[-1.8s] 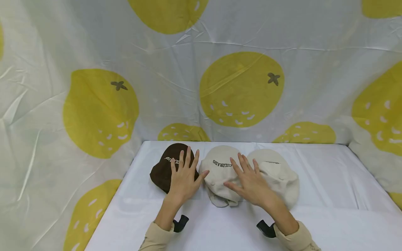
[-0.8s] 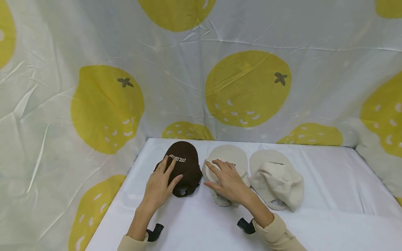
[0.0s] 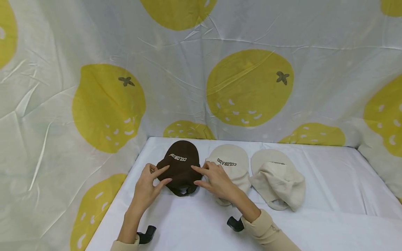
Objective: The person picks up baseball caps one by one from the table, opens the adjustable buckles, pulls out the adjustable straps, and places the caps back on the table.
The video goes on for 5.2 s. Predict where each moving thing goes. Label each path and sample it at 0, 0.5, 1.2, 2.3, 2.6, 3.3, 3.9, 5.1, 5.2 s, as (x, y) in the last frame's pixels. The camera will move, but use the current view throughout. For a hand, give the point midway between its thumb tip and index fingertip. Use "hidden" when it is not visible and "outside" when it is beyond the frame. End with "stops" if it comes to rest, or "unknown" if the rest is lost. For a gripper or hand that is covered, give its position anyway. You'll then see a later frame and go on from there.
brown baseball cap: (180, 168) (180, 168) (180, 168) (180, 170) (181, 174) (185, 186) (189, 191) (204, 188) (203, 188)
left hand: (165, 175) (165, 179) (164, 180) (162, 179) (163, 176) (166, 174) (171, 174) (189, 168) (188, 169)
right hand: (189, 176) (183, 178) (180, 179) (180, 180) (181, 177) (189, 175) (196, 176) (217, 174) (216, 173)

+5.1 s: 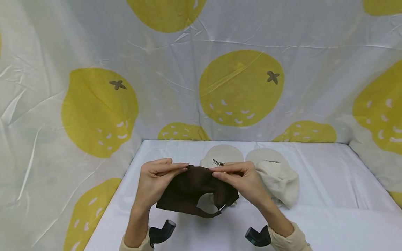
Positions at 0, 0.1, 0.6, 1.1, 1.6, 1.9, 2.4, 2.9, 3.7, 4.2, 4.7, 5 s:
brown baseball cap: (195, 190) (195, 190) (193, 187) (186, 182) (182, 180) (180, 180) (179, 179) (179, 182) (179, 184) (179, 183) stops
left hand: (181, 170) (181, 170) (177, 167) (169, 163) (163, 162) (161, 161) (160, 161) (161, 160) (164, 162) (167, 162) (193, 180) (199, 182)
right hand: (210, 174) (209, 174) (212, 172) (216, 175) (217, 179) (216, 181) (214, 182) (215, 183) (212, 184) (210, 178) (208, 176) (207, 175)

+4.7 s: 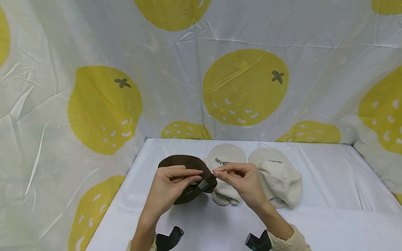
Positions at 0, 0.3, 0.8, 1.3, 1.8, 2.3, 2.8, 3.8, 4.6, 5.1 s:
brown baseball cap: (184, 178) (182, 178) (182, 176) (180, 174) (179, 173) (179, 172) (177, 172) (177, 173) (189, 177) (191, 180)
left hand: (196, 178) (202, 180) (205, 179) (201, 178) (204, 174) (204, 174) (199, 172) (197, 172) (191, 173) (193, 180)
right hand: (212, 174) (211, 174) (211, 173) (212, 173) (209, 175) (208, 175) (207, 176) (202, 180) (203, 185) (205, 182)

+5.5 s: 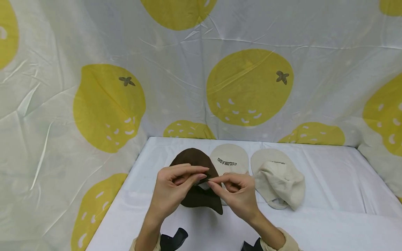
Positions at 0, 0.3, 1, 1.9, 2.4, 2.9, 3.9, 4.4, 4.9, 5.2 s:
left hand: (201, 176) (202, 175) (202, 181) (200, 179) (200, 179) (199, 176) (182, 163) (186, 167) (193, 172) (195, 174)

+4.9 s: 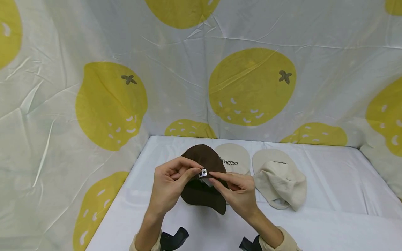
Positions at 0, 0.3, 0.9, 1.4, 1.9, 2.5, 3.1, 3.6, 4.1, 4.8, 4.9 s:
brown baseball cap: (203, 176) (204, 177) (203, 178) (204, 178) (204, 178) (208, 177) (210, 177) stops
left hand: (196, 171) (197, 172) (198, 175) (193, 168) (192, 165) (197, 164) (204, 165) (208, 164) stops
right hand: (207, 179) (206, 181) (207, 183) (209, 181) (210, 180) (217, 172) (221, 165) stops

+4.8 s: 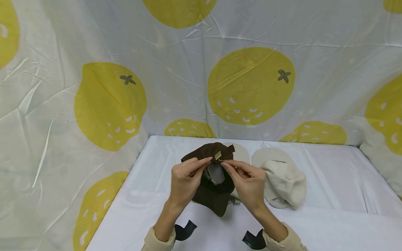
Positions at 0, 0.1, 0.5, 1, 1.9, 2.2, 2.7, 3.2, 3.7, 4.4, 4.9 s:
brown baseball cap: (210, 177) (210, 177) (211, 178) (212, 179) (218, 191) stops
left hand: (206, 162) (206, 163) (206, 164) (207, 165) (206, 166) (205, 166) (207, 167) (209, 168) (210, 168) (206, 166) (195, 160)
right hand: (220, 165) (220, 166) (220, 166) (220, 167) (220, 171) (219, 171) (220, 171) (222, 170) (223, 170) (232, 162) (232, 160)

